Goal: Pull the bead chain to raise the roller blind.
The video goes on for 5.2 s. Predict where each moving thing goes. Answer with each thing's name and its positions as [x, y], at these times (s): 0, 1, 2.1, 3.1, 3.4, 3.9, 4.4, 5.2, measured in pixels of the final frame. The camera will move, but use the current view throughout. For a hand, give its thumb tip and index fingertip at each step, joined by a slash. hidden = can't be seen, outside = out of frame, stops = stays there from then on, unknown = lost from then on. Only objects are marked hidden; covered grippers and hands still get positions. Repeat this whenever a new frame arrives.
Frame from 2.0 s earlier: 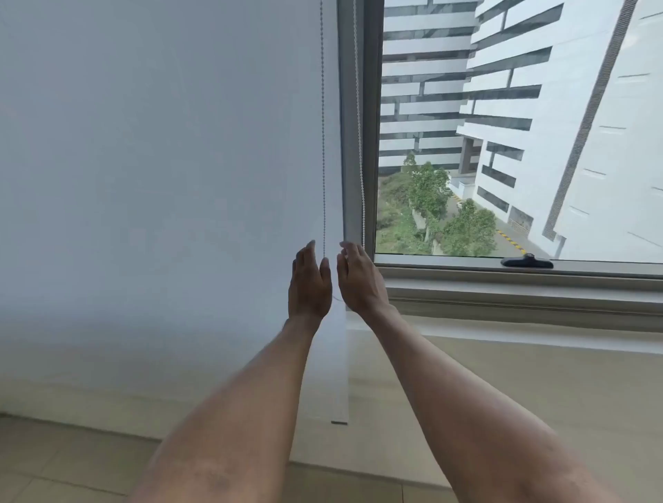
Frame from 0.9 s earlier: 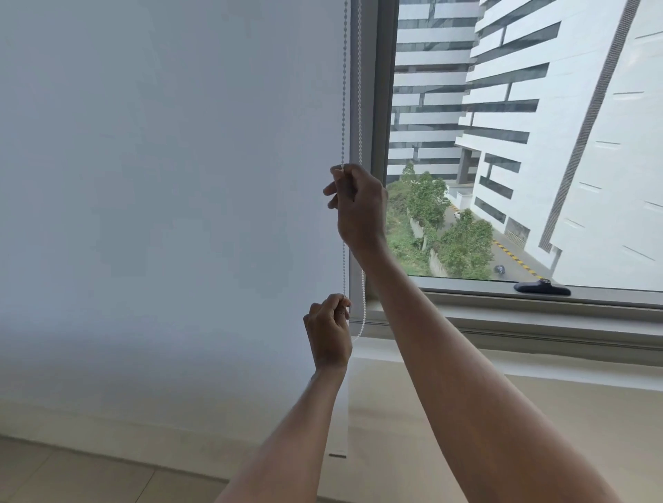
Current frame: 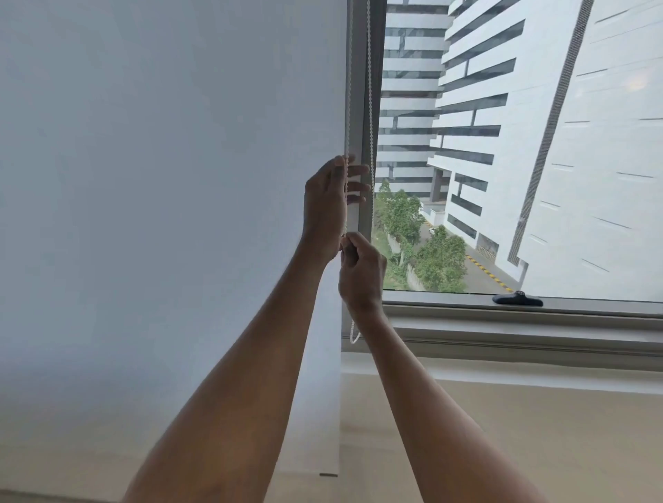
white bead chain loop: [346, 176] [348, 163] [339, 166] [342, 161] [344, 161] [343, 167] stops
white roller blind: [171, 233] [169, 217] [169, 199] [168, 182] [174, 179] [176, 174] [179, 165] [176, 155]
left hand: [336, 164]/[354, 164] [341, 261]/[352, 267] [327, 148]/[347, 150] [338, 252]/[347, 261] [336, 275]/[347, 288] [309, 230]/[323, 222] [332, 145]/[353, 148] [336, 241]/[345, 247]
right hand: [352, 247]/[344, 256] [356, 167]/[347, 160] [341, 272]/[331, 283] [350, 160]/[339, 154] [344, 159]/[328, 167] [343, 225]/[330, 233] [338, 285]/[329, 292] [351, 166]/[339, 161]

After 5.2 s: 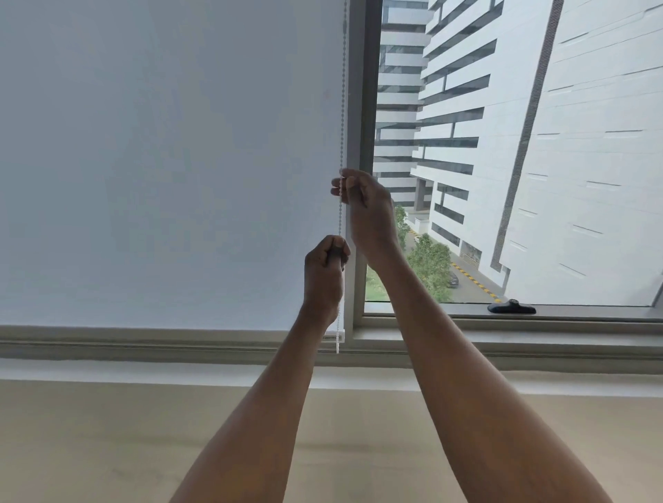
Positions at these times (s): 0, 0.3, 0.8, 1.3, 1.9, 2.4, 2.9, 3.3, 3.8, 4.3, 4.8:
white bead chain loop: [341, 181] [344, 181] [347, 180] [342, 180] [346, 170] stops
white roller blind: [171, 170] [174, 163] [167, 151] [167, 141] [153, 116] [148, 101] [142, 87] [148, 64] [153, 56] [158, 32] [163, 23]
left hand: [338, 256]/[348, 262] [339, 271]/[350, 280] [321, 255]/[333, 267] [332, 126]/[357, 129] [342, 199]/[357, 198] [343, 249]/[355, 258] [336, 242]/[339, 238] [327, 172]/[346, 179] [335, 160]/[350, 162] [339, 248]/[349, 259] [342, 251]/[358, 261]
right hand: [354, 182]/[342, 176] [346, 143]/[331, 145] [349, 216]/[335, 227] [344, 259]/[332, 270] [368, 271]/[353, 268] [348, 135]/[337, 132] [349, 183]/[334, 196] [345, 259]/[337, 273] [336, 282]/[325, 286] [351, 179]/[339, 175] [349, 161]/[334, 168]

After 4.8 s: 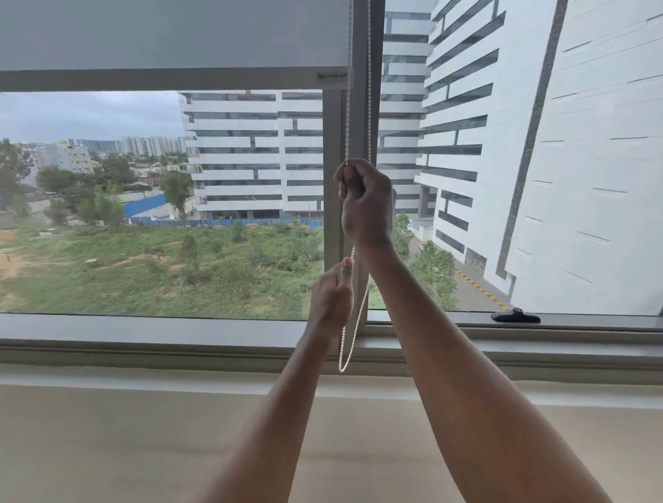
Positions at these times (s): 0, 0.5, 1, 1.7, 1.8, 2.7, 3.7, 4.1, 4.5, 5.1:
white roller blind: [174, 46] [175, 5] outside hidden hidden hidden hidden hidden hidden hidden
left hand: [345, 261]/[360, 270] [325, 164]/[347, 169] [345, 164]/[359, 164] [346, 246]/[358, 249] [347, 255]/[358, 260] [338, 161]/[358, 161] [339, 242]/[349, 251] [344, 281]/[356, 290] [324, 251]/[331, 245] [341, 208]/[354, 210]
right hand: [351, 173]/[336, 180] [343, 262]/[333, 272] [344, 279]/[332, 279] [352, 128]/[341, 131] [350, 128]/[336, 135] [346, 254]/[337, 267] [349, 150]/[335, 151] [340, 197]/[328, 207] [337, 256]/[328, 266] [340, 301]/[333, 312]

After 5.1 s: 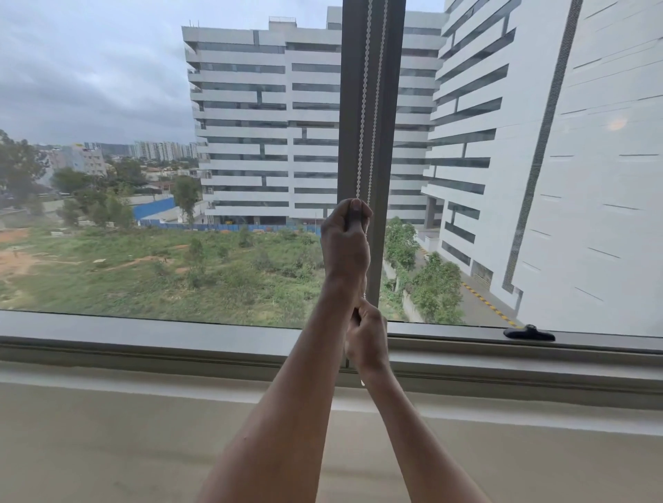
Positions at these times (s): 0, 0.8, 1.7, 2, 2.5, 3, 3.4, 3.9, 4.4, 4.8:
white bead chain loop: [360, 193] [359, 198] [358, 200] [356, 191] [364, 189] [362, 187] [360, 186] [360, 196] [357, 187] [348, 197]
left hand: [358, 217]/[372, 219] [357, 242]/[369, 250] [348, 169]/[371, 177] [351, 204]/[368, 221] [356, 274]/[365, 290] [352, 303]/[363, 322] [340, 226]/[356, 225] [355, 188]/[372, 194] [350, 234]/[360, 242] [341, 260]/[351, 271]
right hand: [353, 311]/[346, 322] [359, 152]/[340, 157] [347, 280]/[340, 292] [346, 308]/[335, 317] [373, 227]/[360, 221] [360, 216]/[346, 228] [352, 260]/[345, 273] [346, 307]/[336, 318] [393, 242]/[381, 230] [363, 174]/[348, 178]

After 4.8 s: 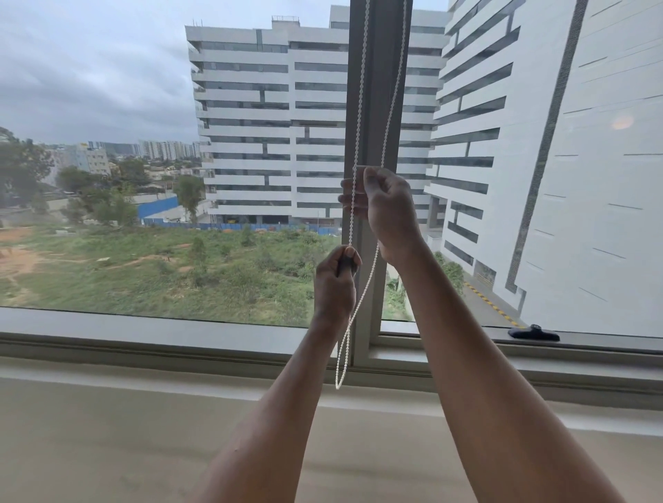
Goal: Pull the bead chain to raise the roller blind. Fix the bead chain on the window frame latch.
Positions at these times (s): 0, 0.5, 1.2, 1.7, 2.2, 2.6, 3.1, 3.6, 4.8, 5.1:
white bead chain loop: [354, 197] [373, 195] [374, 181] [351, 203] [328, 204] [340, 203] [354, 222] [362, 222] [355, 245] [359, 253]
left hand: [347, 260]/[358, 271] [351, 277]/[366, 287] [367, 167]/[382, 177] [342, 168]/[356, 178] [320, 178]/[333, 187] [321, 192]/[333, 200] [341, 259]/[355, 262] [346, 319]/[355, 317] [355, 374]/[360, 370] [356, 370]/[357, 367]
right hand: [370, 175]/[355, 178] [368, 213]/[356, 227] [367, 244]/[360, 249] [365, 245]/[350, 257] [365, 209]/[365, 208] [352, 218]/[342, 217] [355, 275]/[349, 273] [363, 324]/[358, 322] [358, 373]/[353, 374] [357, 375]/[353, 376]

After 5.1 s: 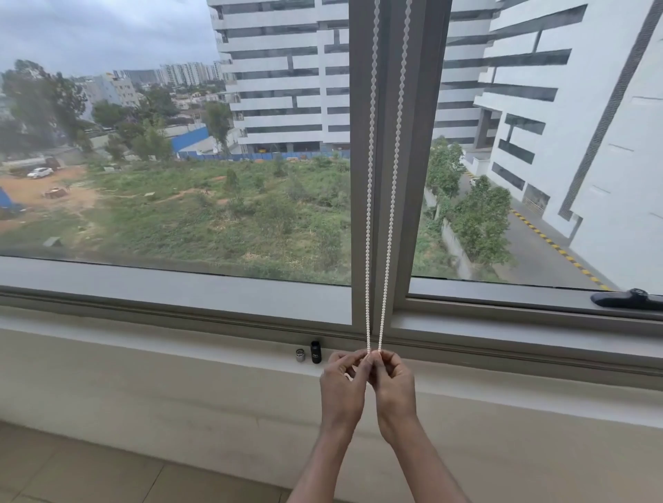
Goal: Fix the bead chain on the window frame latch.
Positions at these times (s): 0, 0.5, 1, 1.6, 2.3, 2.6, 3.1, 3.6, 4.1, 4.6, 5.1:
white bead chain loop: [380, 192] [373, 198] [300, 199] [277, 208] [293, 206] [307, 206] [346, 212] [369, 205] [372, 201] [366, 203] [367, 204]
small silver metal fitting: [300, 355] [300, 355] [299, 354] [298, 352] [290, 361] [307, 361] [340, 360] [358, 359] [354, 354] stops
left hand: [371, 354]/[373, 350] [354, 354]/[352, 346] [288, 338]/[298, 340] [252, 332]/[261, 333] [266, 336]/[275, 339] [285, 343]/[288, 345] [331, 349]/[329, 355] [349, 359]/[348, 357] [356, 365]/[362, 360] stops
right hand: [373, 356]/[368, 358] [350, 359]/[353, 358] [300, 374]/[302, 374] [289, 359]/[298, 348] [286, 361]/[293, 359] [290, 369]/[286, 354] [340, 367]/[335, 355] [351, 361]/[353, 346] [352, 362]/[354, 356] stops

